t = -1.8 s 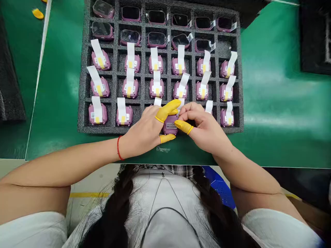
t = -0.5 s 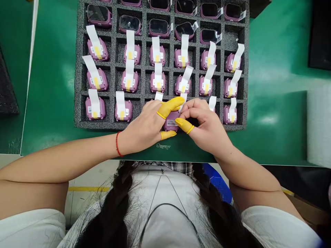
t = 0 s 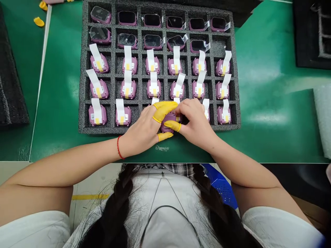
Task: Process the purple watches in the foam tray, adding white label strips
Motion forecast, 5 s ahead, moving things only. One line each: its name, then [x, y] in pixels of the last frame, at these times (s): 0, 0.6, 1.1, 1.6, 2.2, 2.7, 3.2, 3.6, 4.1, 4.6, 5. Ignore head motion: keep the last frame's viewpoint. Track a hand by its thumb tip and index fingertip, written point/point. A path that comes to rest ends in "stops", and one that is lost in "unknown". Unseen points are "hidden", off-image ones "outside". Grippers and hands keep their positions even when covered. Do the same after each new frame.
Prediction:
purple watch: [169, 123] [165, 123] [195, 61] [220, 45] stops
purple watch: [198, 45] [198, 45] [198, 45] [198, 38] [199, 30] [164, 120] [167, 122] [169, 122] [171, 121] [168, 125] [169, 124]
left hand: [171, 130]/[180, 105] [157, 130]/[173, 111] [203, 66]/[201, 65] [207, 40]/[212, 34] [196, 41]/[203, 33] [168, 124]/[169, 107] [171, 128]/[176, 116] [172, 129]/[172, 128] [171, 128]/[172, 131] [170, 134]/[169, 138] [171, 128]/[171, 128]
right hand: [162, 123]/[174, 121] [164, 116]/[172, 120] [234, 92]/[223, 103] [211, 102]/[206, 110] [203, 99]/[200, 109] [169, 121]/[170, 115] [175, 124]/[178, 127] [176, 133]/[173, 134] [179, 128]/[173, 132] [188, 113]/[192, 118] [177, 122]/[179, 126]

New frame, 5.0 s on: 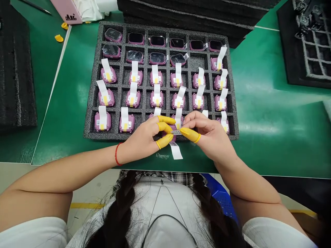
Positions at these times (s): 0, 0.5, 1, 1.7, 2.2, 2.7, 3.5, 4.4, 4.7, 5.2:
purple watch: [170, 132] [171, 132] [171, 132] [169, 134] [169, 135] [170, 135] [169, 135] [171, 130] [201, 65] [198, 61]
left hand: [172, 136]/[172, 136] [171, 137]/[172, 137] [171, 138]/[171, 138] [170, 143]/[178, 117] [175, 147]/[180, 113] [173, 143]/[183, 115] [173, 143]/[182, 117] [168, 137]/[174, 125] [200, 66]/[201, 62] [173, 66]/[174, 59]
right hand: [178, 131]/[180, 135] [180, 133]/[181, 133] [181, 133]/[181, 133] [176, 133]/[180, 137] [175, 132]/[177, 138] [175, 134]/[178, 139] [175, 134]/[176, 139] [182, 117]/[181, 126] [229, 98]/[215, 107] [212, 106]/[203, 114]

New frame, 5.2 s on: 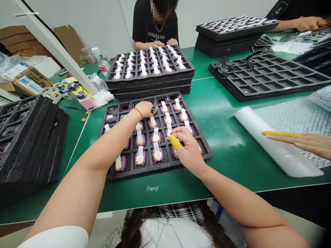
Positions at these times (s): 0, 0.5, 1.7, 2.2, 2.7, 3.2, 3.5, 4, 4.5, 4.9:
purple watch: [153, 110] [153, 126] [151, 163] [152, 164] [154, 166] [153, 167] [153, 167] [154, 168] [155, 167] [159, 170]
left hand: [153, 115]/[152, 111] [150, 126]/[153, 119] [155, 168]/[157, 168] [155, 167]/[156, 168] [156, 175]/[154, 173] [159, 176]/[156, 158] [160, 176]/[156, 158] [160, 175]/[156, 158] [152, 184]/[157, 156] [161, 174]/[161, 169]
right hand: [171, 138]/[169, 144] [167, 141]/[164, 137] [157, 167]/[154, 168] [158, 165]/[157, 171] [157, 160]/[165, 163] [159, 166]/[161, 170] [159, 166]/[161, 170] [159, 165]/[161, 170] [150, 168]/[160, 163] [167, 141]/[168, 148]

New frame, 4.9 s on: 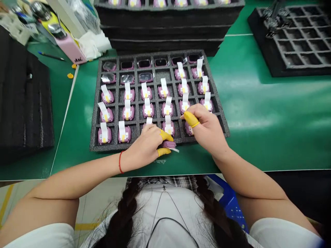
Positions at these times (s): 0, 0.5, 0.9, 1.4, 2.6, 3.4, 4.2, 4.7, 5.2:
purple watch: [169, 144] [164, 72] [163, 75] stops
purple watch: [145, 76] [145, 77] [145, 77] [162, 132] [161, 139] [161, 138] [161, 142] stops
left hand: [170, 148]/[170, 143] [161, 67]/[161, 69] [145, 82]/[144, 75] [161, 135]/[164, 126] [161, 141]/[161, 141] [161, 142]/[161, 142] [166, 150]/[164, 132] stops
right hand: [184, 114]/[184, 123] [192, 106]/[190, 113] [186, 112]/[185, 117] [167, 133]/[166, 128] [167, 143]/[165, 148] [165, 143]/[165, 145] [166, 138]/[170, 142] [165, 141]/[168, 145] [166, 141]/[169, 145]

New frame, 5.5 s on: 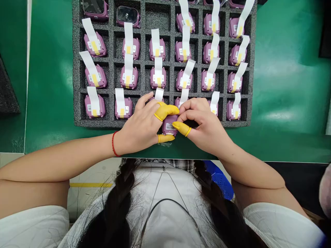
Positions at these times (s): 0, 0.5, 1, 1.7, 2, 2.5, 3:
purple watch: [170, 125] [169, 125] [169, 124] [157, 9] [159, 10] [159, 13] [159, 13]
purple watch: [128, 16] [128, 16] [128, 16] [127, 19] [127, 20] [126, 22] [178, 121]
left hand: [174, 133]/[178, 113] [158, 133]/[170, 109] [155, 136]/[178, 114] [160, 24]/[159, 24] outside [131, 32]/[129, 14] [188, 112]/[175, 122]
right hand: [175, 123]/[178, 129] [166, 121]/[173, 118] [177, 112]/[180, 115] [200, 96]/[197, 103] [197, 96]/[195, 103] [194, 99]/[192, 104] [184, 118]/[182, 102]

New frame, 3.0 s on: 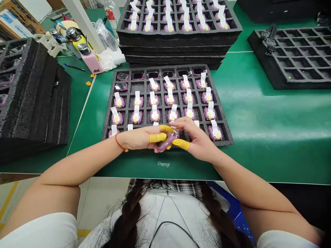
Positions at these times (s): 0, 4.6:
purple watch: [167, 142] [76, 192]
left hand: [172, 136]/[167, 143] [75, 191]/[78, 190]
right hand: [172, 140]/[169, 130] [111, 159]/[91, 156]

